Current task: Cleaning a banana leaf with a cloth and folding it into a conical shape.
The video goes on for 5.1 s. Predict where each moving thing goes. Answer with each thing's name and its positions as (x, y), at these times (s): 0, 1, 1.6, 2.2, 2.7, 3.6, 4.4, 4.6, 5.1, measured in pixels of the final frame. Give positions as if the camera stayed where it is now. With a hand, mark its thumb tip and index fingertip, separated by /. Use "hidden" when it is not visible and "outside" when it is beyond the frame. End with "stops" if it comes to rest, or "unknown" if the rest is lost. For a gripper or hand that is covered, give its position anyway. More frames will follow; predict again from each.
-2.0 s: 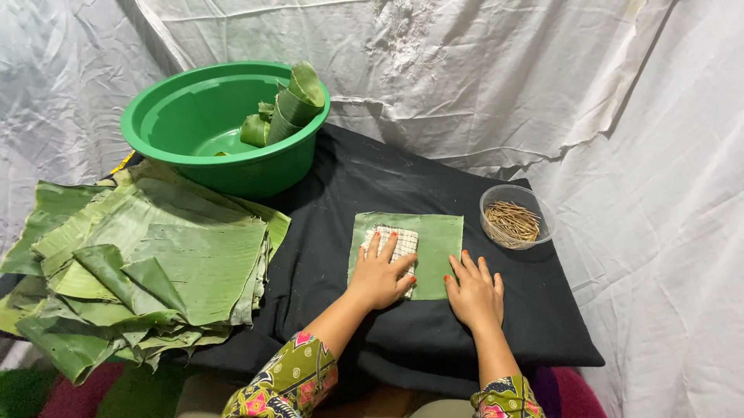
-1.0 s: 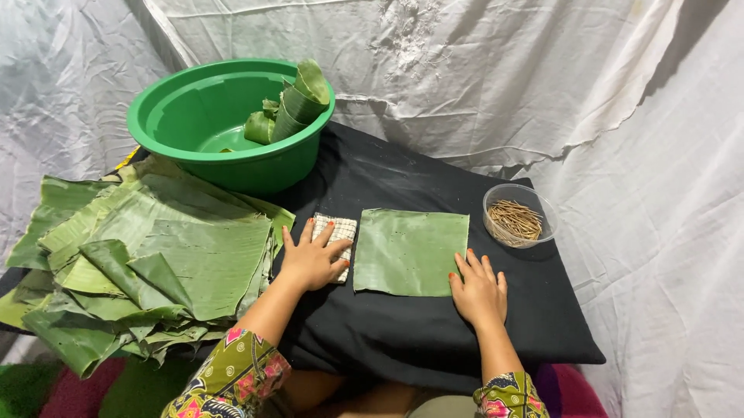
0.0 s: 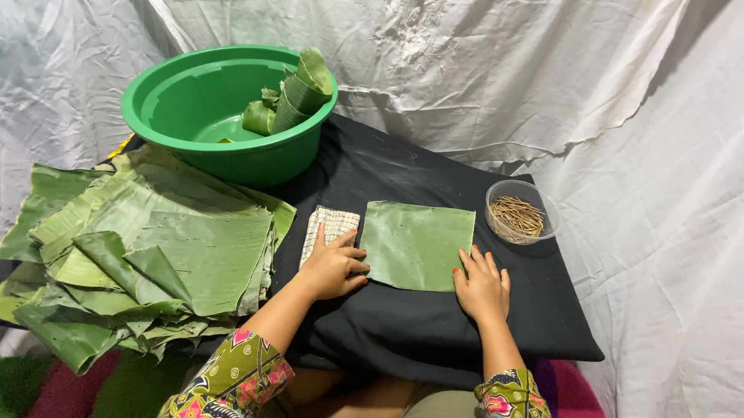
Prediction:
white checkered cloth: (330, 237) (330, 237) (330, 237) (330, 237) (330, 237) (330, 237) (327, 219) (331, 205) (400, 211)
left hand: (364, 280)/(368, 270) (356, 254)/(360, 250) (358, 224)/(364, 224) (359, 189)/(367, 189) (364, 198)/(368, 198) (361, 218)/(358, 204) (334, 237)/(338, 208) (334, 226)/(338, 196) (409, 229)/(410, 228)
right hand: (457, 270)/(462, 251) (455, 278)/(448, 266) (465, 266)/(464, 261) (476, 228)/(472, 237) (457, 224)/(458, 220) (457, 235)/(456, 226) (444, 235)/(445, 224) stops

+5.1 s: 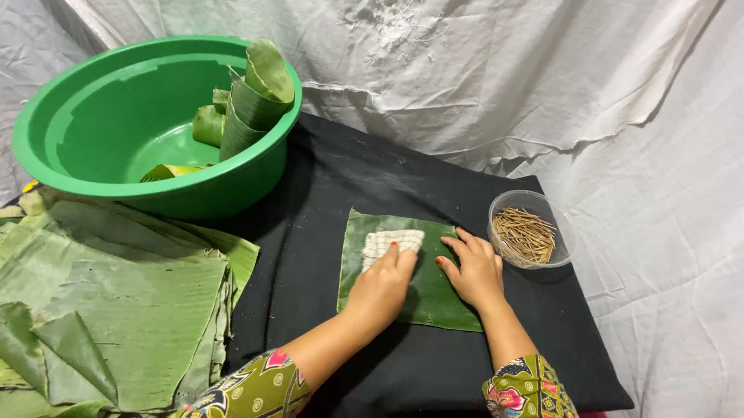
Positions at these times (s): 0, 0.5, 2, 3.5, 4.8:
white checkered cloth: (389, 258) (408, 274) (400, 258) (362, 244) (364, 253)
left hand: (402, 266)/(404, 264) (437, 301)/(437, 273) (425, 279)/(424, 246) (389, 254)/(380, 228) (394, 269)/(387, 240)

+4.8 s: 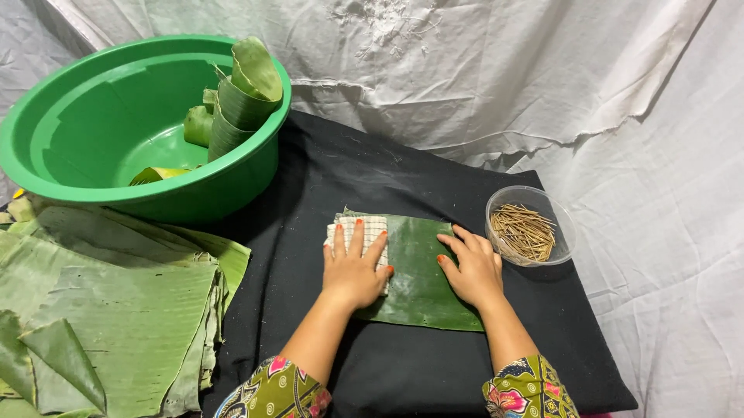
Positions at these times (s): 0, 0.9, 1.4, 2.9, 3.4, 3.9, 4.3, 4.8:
white checkered cloth: (357, 250) (390, 277) (361, 267) (359, 259) (362, 259) (372, 268) (353, 257) (395, 270)
left hand: (388, 266)/(381, 237) (418, 301)/(415, 265) (391, 286)/(385, 253) (387, 276)/(382, 245) (392, 275)/(386, 245) (399, 288)/(393, 254) (382, 276)/(373, 242) (399, 281)/(405, 248)

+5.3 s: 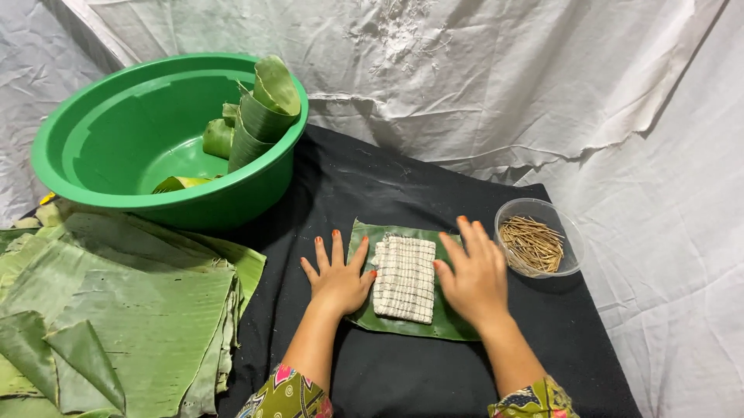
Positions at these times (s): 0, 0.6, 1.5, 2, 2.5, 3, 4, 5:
white checkered cloth: (405, 279) (415, 281) (442, 271) (412, 282) (441, 275) (413, 277) (434, 273) (436, 281)
left hand: (371, 271)/(363, 241) (365, 269)/(359, 245) (370, 271)/(361, 246) (370, 271)/(361, 245) (360, 289)/(359, 252) stops
right hand: (436, 261)/(443, 236) (402, 296)/(409, 258) (436, 285)/(437, 250) (401, 304)/(398, 265) (425, 287)/(431, 252) (400, 296)/(398, 258) (420, 287)/(425, 251) (426, 300)/(428, 263)

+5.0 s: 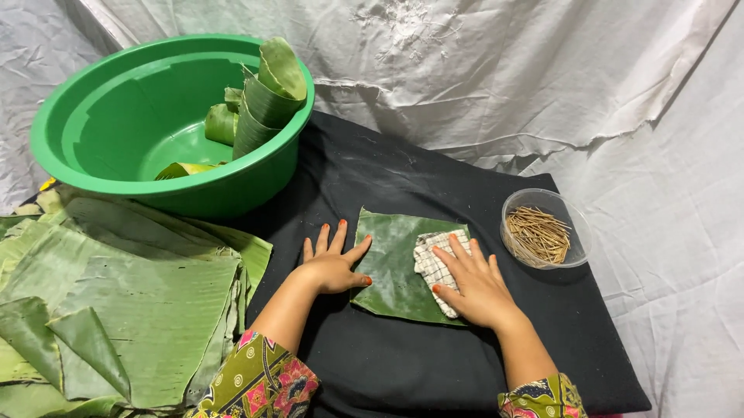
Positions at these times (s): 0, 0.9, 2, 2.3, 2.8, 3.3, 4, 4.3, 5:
white checkered cloth: (445, 269) (417, 268) (419, 272) (428, 277) (453, 268) (411, 271) (428, 261) (441, 257) (416, 274)
right hand: (436, 288)/(437, 251) (408, 289)/(406, 251) (409, 295)/(410, 252) (416, 303)/(423, 255) (435, 283)/(456, 243) (400, 296)/(400, 251) (411, 279)/(418, 242) (425, 270)/(434, 235) (398, 292)/(406, 252)

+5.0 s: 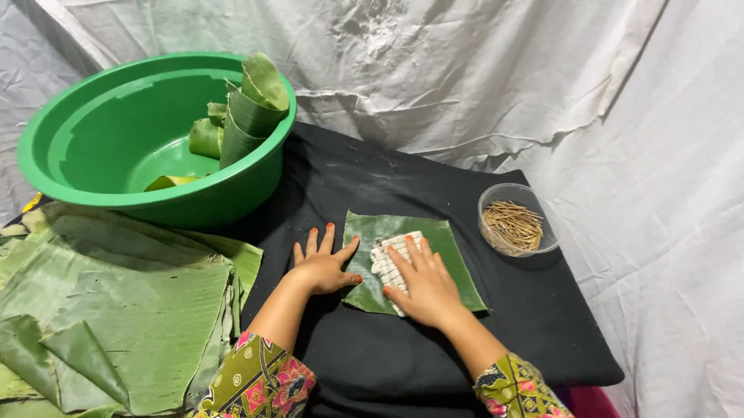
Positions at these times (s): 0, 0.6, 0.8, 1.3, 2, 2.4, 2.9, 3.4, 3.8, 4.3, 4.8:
white checkered cloth: (401, 269) (444, 284) (462, 287) (484, 288) (534, 296) (528, 297) (532, 316) stops
left hand: (359, 276)/(355, 240) (360, 277)/(357, 240) (359, 276)/(357, 241) (359, 277)/(356, 241) (361, 280)/(356, 243) (356, 277)/(358, 249) (345, 321)/(365, 282) (345, 291)/(345, 289) (349, 259)/(351, 251) (341, 246)/(348, 236) (342, 226)/(343, 218)
right hand: (386, 288)/(391, 250) (427, 293)/(435, 256) (447, 296)/(454, 259) (486, 304)/(488, 275) (522, 309)/(535, 282) (511, 291)/(533, 270) (455, 327)/(456, 297) (469, 312)/(462, 292) (485, 297)/(480, 283) (515, 275)/(512, 261) (489, 232)/(491, 230)

